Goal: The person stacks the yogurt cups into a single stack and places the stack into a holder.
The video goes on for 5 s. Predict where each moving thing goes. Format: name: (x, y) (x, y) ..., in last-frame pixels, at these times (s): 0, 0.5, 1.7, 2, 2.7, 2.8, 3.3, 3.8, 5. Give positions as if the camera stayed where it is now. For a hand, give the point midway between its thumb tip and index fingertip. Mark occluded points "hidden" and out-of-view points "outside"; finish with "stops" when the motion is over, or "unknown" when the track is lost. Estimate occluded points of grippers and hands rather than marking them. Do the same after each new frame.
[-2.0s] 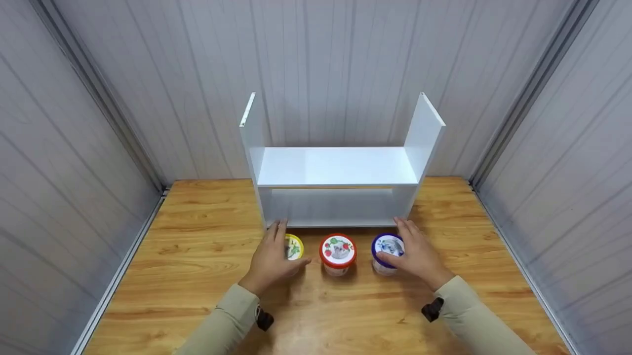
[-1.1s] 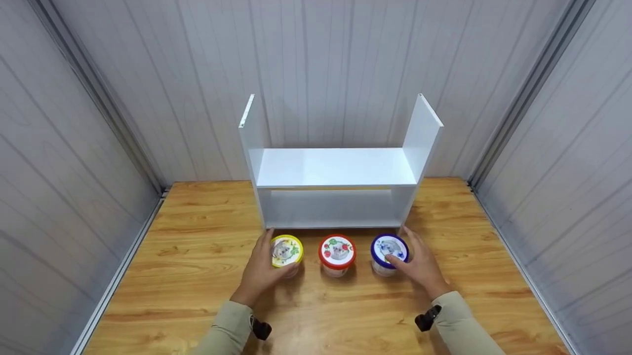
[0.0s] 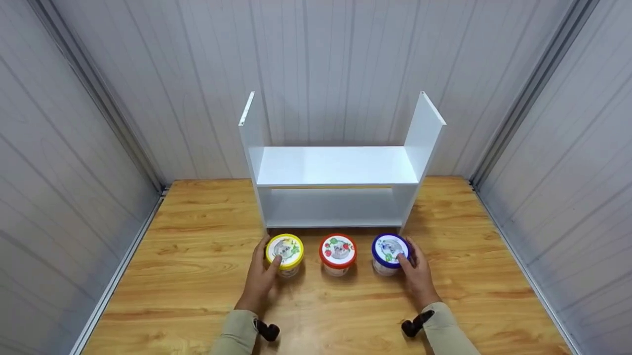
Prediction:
yogurt cup with blue lid: (389, 253) (389, 253) (390, 253) (390, 254) (389, 255) (389, 255) (391, 253) (391, 246) (390, 235)
right hand: (400, 243) (401, 245) (398, 250) (398, 251) (397, 251) (396, 252) (398, 248) (398, 241) (397, 229)

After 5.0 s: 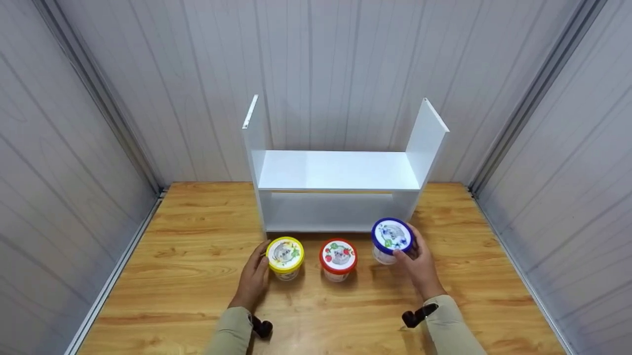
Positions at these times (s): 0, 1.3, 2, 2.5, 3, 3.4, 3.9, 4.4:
yogurt cup with blue lid: (391, 241) (367, 233) (351, 234) (342, 234) (332, 234) (326, 235) (318, 234) (311, 236)
right hand: (398, 235) (372, 227) (357, 227) (348, 227) (338, 226) (331, 226) (322, 227) (315, 228)

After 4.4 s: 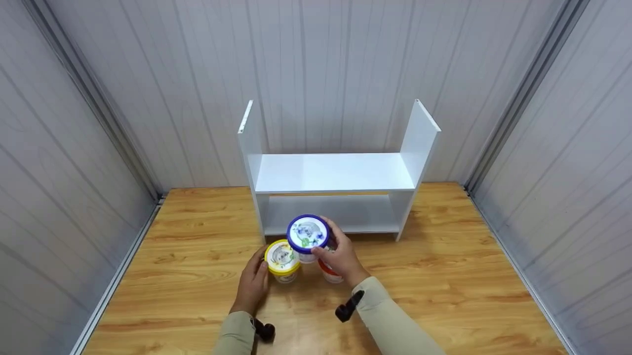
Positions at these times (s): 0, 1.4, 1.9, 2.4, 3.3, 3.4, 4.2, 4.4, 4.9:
yogurt cup with blue lid: (308, 238) (291, 241) (287, 242) (283, 242) stops
right hand: (313, 229) (295, 233) (292, 234) (289, 233) (283, 234) (283, 234) (285, 235) (293, 232) (332, 233)

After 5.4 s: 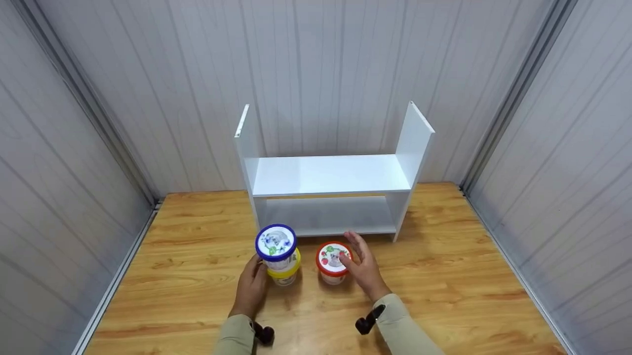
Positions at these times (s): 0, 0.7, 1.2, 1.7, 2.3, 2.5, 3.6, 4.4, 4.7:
yogurt cup with red lid: (333, 262) (334, 262) (334, 262) (334, 262) (334, 264) (334, 264) (340, 256) (341, 249) (341, 244)
right hand: (342, 242) (343, 256) (340, 259) (339, 260) (339, 260) (339, 261) (345, 252) (347, 245) (346, 242)

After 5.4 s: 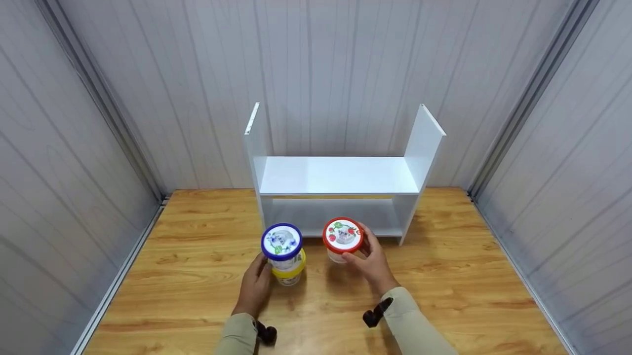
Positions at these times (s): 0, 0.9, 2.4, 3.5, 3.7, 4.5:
yogurt cup with red lid: (343, 239) (338, 234) (328, 224) (322, 218) (320, 218) (313, 217)
right hand: (348, 236) (342, 230) (333, 219) (327, 214) (326, 212) (318, 211)

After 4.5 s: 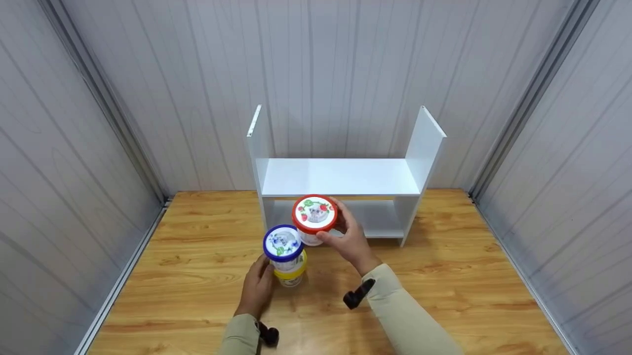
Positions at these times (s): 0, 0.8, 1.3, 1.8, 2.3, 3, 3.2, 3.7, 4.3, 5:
yogurt cup with red lid: (315, 218) (303, 219) (296, 221) (291, 222) (286, 223) (283, 224) stops
right hand: (320, 213) (308, 215) (302, 216) (297, 217) (292, 217) stops

